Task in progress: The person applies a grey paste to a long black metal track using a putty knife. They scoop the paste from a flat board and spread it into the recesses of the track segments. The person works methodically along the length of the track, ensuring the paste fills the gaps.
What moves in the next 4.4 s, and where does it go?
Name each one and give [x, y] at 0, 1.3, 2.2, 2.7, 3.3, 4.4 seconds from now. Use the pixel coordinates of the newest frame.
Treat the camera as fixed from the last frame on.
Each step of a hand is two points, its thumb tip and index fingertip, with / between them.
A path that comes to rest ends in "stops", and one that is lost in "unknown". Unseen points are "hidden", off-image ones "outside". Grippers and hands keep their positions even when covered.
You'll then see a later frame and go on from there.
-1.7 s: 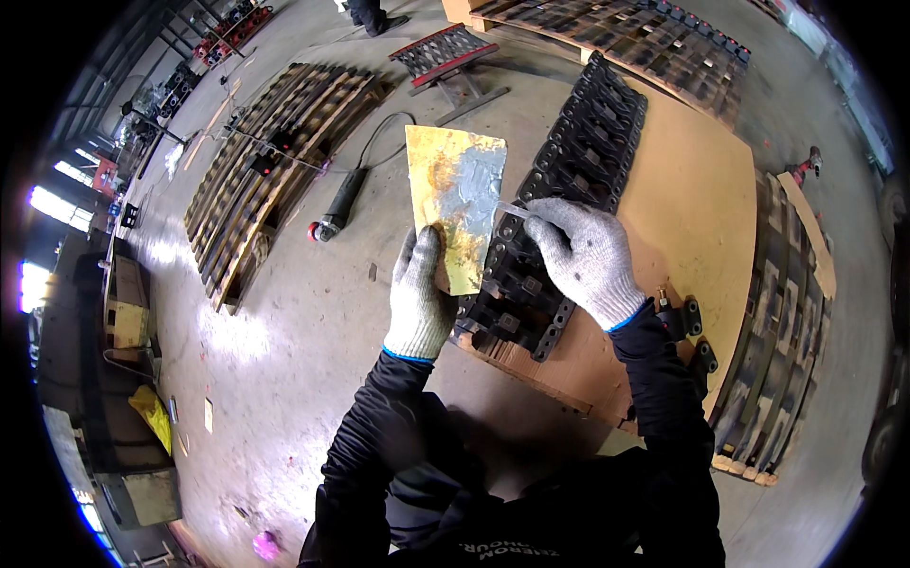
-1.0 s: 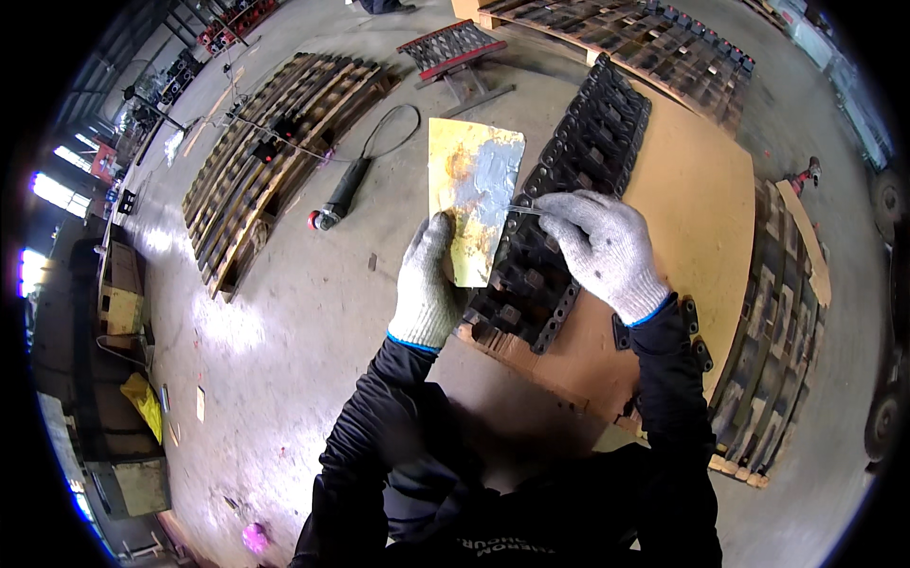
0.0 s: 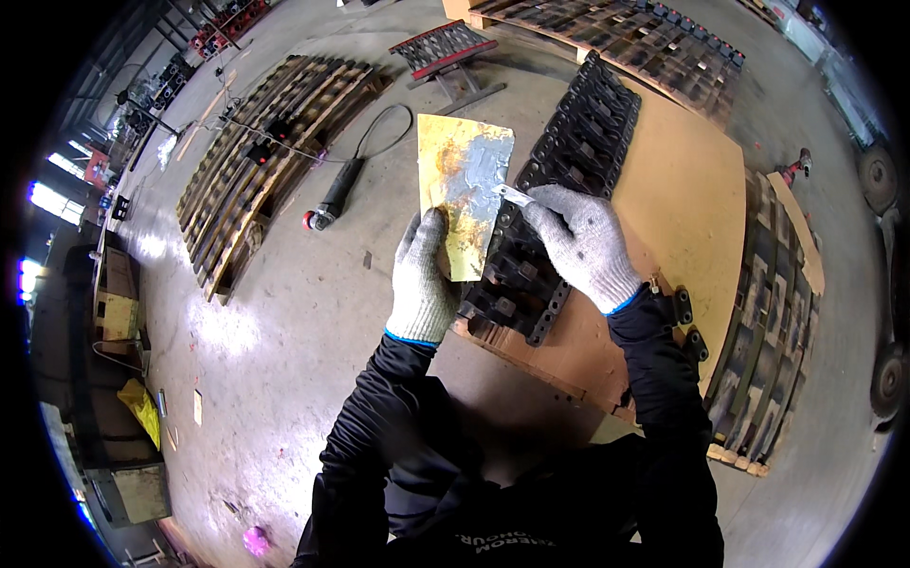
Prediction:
yellow board with grey paste: [465, 190] [474, 189] [478, 188] [477, 186] [495, 193] [505, 191]
small metal putty knife: [516, 196] [519, 202] [517, 201] [515, 205] [555, 185] [552, 176]
left hand: [434, 212]/[452, 202] [440, 211]/[457, 202] [444, 210]/[461, 202] [445, 207]/[463, 198] [463, 216]/[476, 209] [474, 216]/[489, 207]
right hand: [534, 206]/[532, 200] [531, 216]/[527, 210] [529, 217]/[525, 211] [529, 214]/[529, 212] [568, 199]/[565, 197] [564, 192]/[559, 191]

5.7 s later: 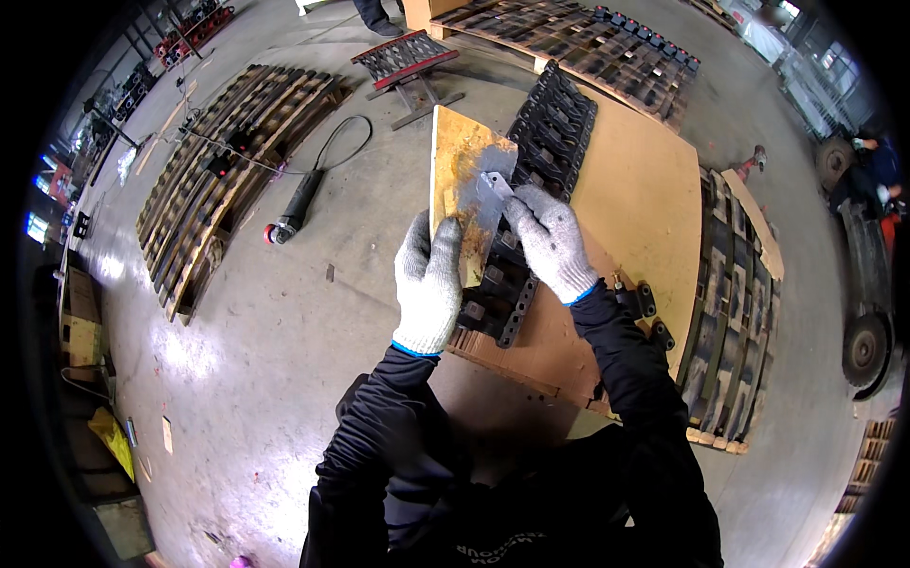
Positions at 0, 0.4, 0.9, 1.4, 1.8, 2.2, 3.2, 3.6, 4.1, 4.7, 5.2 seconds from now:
yellow board with grey paste: [471, 189] [463, 184] [451, 185] [468, 197] [460, 200] [432, 188] [460, 195] [456, 189] [473, 191] [454, 189] [445, 189]
small metal putty knife: [499, 186] [506, 187] [495, 211] [497, 191] [489, 202] [495, 198] [510, 190] [515, 190] [508, 194] [497, 206] [487, 213]
left hand: [452, 220]/[454, 210] [437, 211]/[448, 202] [423, 210]/[437, 200] [433, 211]/[458, 204] [428, 214]/[451, 207] [406, 212]/[432, 207] [427, 209]/[456, 200] [423, 206]/[453, 199] [436, 207]/[465, 207] [427, 206]/[446, 197] [423, 210]/[437, 201]
right hand: [509, 205]/[506, 207] [513, 206]/[511, 211] [505, 228]/[497, 223] [523, 214]/[510, 187] [525, 231]/[501, 205] [526, 236]/[496, 211] [529, 198]/[521, 207] [533, 204]/[528, 197] [524, 210]/[516, 206] [541, 231]/[513, 201] [526, 235]/[505, 210]

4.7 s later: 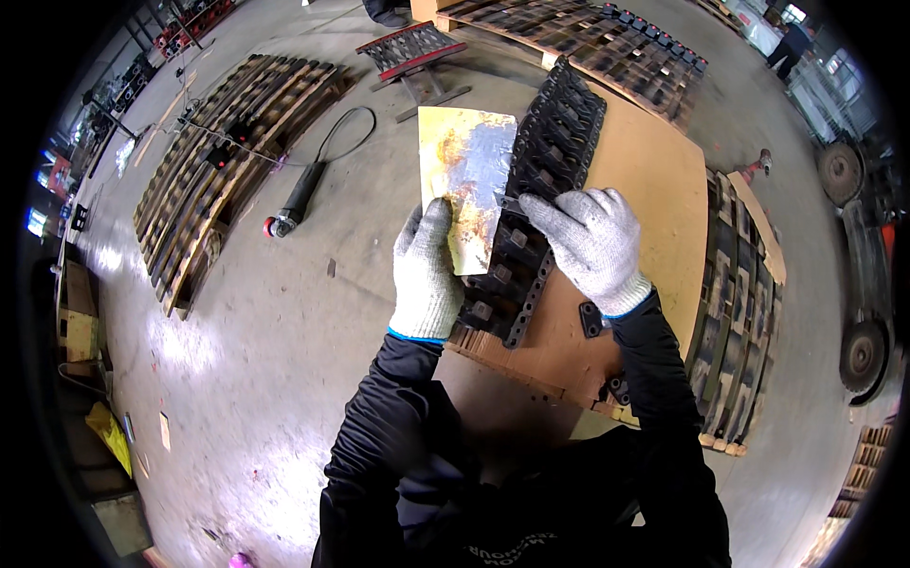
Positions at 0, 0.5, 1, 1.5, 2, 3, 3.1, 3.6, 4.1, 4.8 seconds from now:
yellow board with grey paste: [466, 185] [457, 185] [450, 185] [431, 193] [330, 214] [290, 358] [304, 351] [369, 325] [517, 287] [351, 242]
small metal putty knife: [512, 204] [501, 211] [497, 213] [493, 200] [616, 244] [637, 314] [635, 310] [561, 313] [561, 306] [561, 314]
left hand: [438, 203]/[457, 193] [434, 206]/[447, 197] [424, 202]/[441, 193] [417, 215]/[417, 199] [292, 253]/[318, 233] [285, 406]/[295, 370] [298, 398]/[311, 363] [393, 375]/[362, 348] [493, 298]/[506, 299] [356, 296]/[346, 265]
right hand: [557, 231]/[530, 199] [541, 235]/[521, 209] [550, 240]/[513, 211] [517, 230]/[508, 205] [632, 263]/[614, 246] [645, 325]/[634, 318] [643, 322]/[632, 315] [580, 321]/[569, 321] [582, 323]/[582, 303] [575, 320]/[567, 319]

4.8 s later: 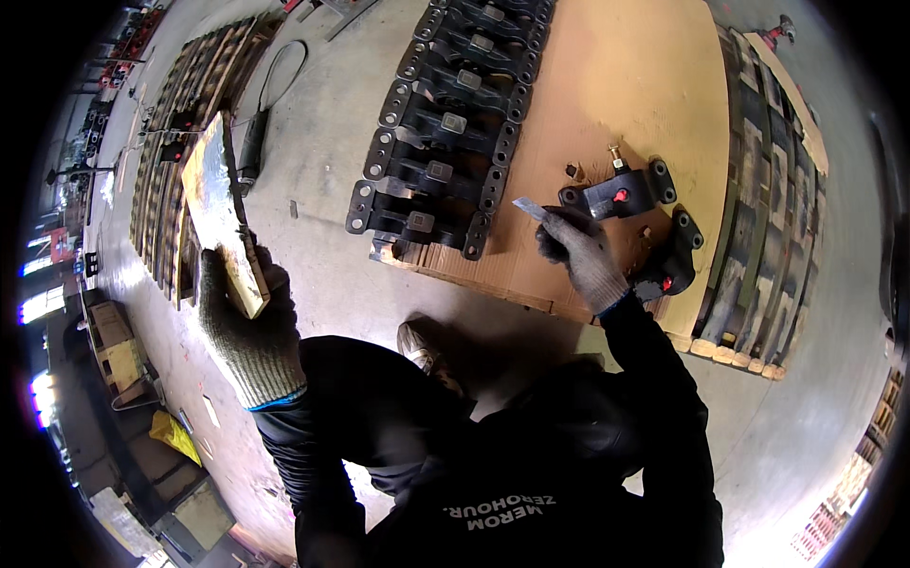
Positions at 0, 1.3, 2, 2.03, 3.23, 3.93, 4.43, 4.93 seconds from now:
yellow board with grey paste: [222, 213] [327, 163] [252, 202] [253, 202] [261, 204] [258, 201] [250, 227] [249, 211]
small metal putty knife: [532, 210] [411, 267] [501, 227] [503, 228] [507, 206] [466, 229] [461, 226] [468, 220]
left hand: [238, 266]/[230, 235] [294, 210]/[325, 186] [232, 244]/[262, 221] [233, 243]/[263, 219] [247, 242]/[275, 216] [250, 237]/[269, 233] [255, 236]/[270, 239] [245, 245]/[271, 222]
right hand: [551, 216]/[542, 216] [445, 261]/[444, 265] [515, 233]/[509, 245] [514, 233]/[508, 246] [523, 215]/[514, 209] [485, 240]/[486, 215] [482, 237]/[481, 220] [483, 233]/[485, 229]

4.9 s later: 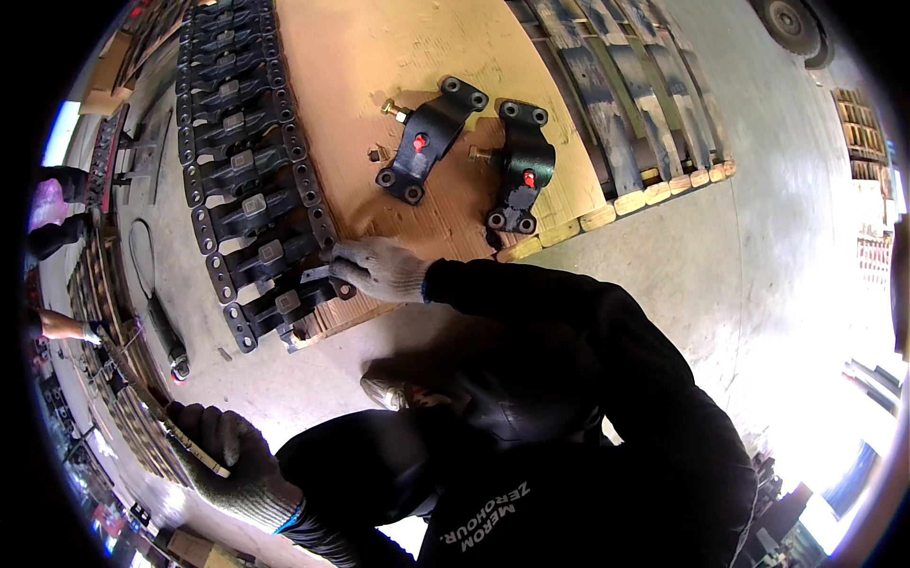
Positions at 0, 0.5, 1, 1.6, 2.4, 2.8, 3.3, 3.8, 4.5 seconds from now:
yellow board with grey paste: [154, 412] [157, 412] [162, 414] [159, 390] [154, 436] [155, 436] [160, 455] [159, 456] [158, 494]
small metal putty knife: [317, 273] [340, 291] [565, 137] hidden hidden [403, 53] [387, 74] [383, 76] [397, 139]
black metal bracket with red cap: [427, 139] [427, 139] [427, 139] [427, 139] [427, 139] [428, 143] [438, 147] [448, 148] [486, 155]
black metal bracket with red cap: [523, 168] [523, 168] [523, 168] [523, 162] [566, 149] [577, 143] stops
left hand: [168, 436]/[171, 407] [168, 512]/[192, 409] [167, 426]/[175, 416] [171, 428]/[174, 395] [167, 462]/[164, 435] [169, 461]/[164, 438] [173, 476]/[167, 453] [174, 479]/[166, 453] [176, 519]/[171, 494]
right hand: [336, 273]/[338, 268] [369, 292]/[367, 286] [539, 180]/[534, 157] [500, 164]/[554, 124] [531, 122]/[568, 62] [401, 136]/[402, 71] [415, 129]/[392, 86] [422, 132]/[387, 92] [447, 184]/[406, 149]

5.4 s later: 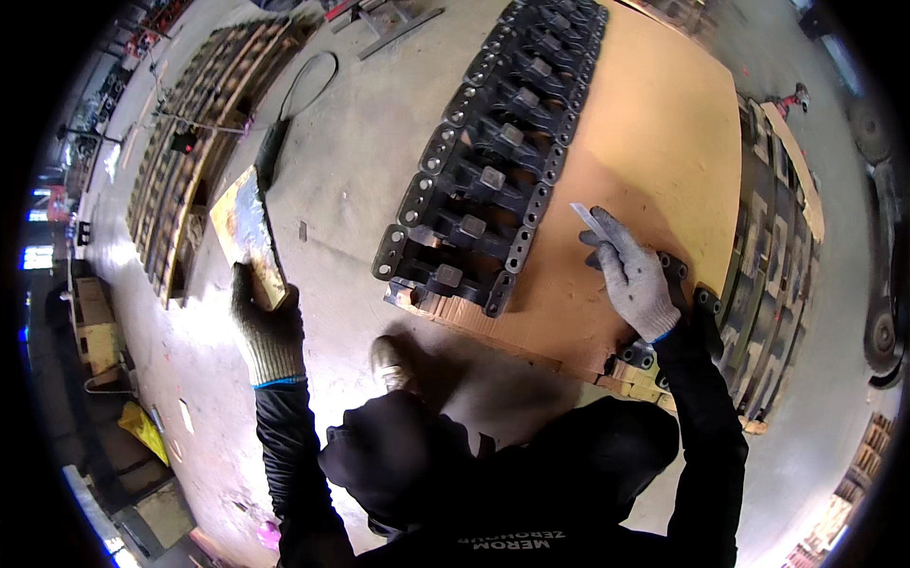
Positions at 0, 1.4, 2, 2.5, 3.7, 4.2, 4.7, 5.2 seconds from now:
yellow board with grey paste: [250, 234] [281, 354] [356, 336] [386, 311] [382, 321] [358, 349] [351, 352] [346, 354]
small metal putty knife: [589, 220] [466, 181] [475, 238] [449, 315] [446, 349] [482, 227] [483, 189] [472, 188]
left hand: [282, 287]/[250, 263] [306, 396]/[278, 380] [348, 375]/[360, 352] [380, 348]/[391, 326] [380, 356]/[392, 335] [355, 379]/[365, 361] [375, 393]/[350, 375] [368, 405]/[344, 380]
right hand: [607, 250]/[595, 215] [489, 183]/[478, 167] [507, 266]/[490, 237] [474, 327]/[465, 310] [464, 350]/[454, 337] [507, 244]/[494, 220] [502, 202]/[501, 184] [487, 199]/[495, 188]

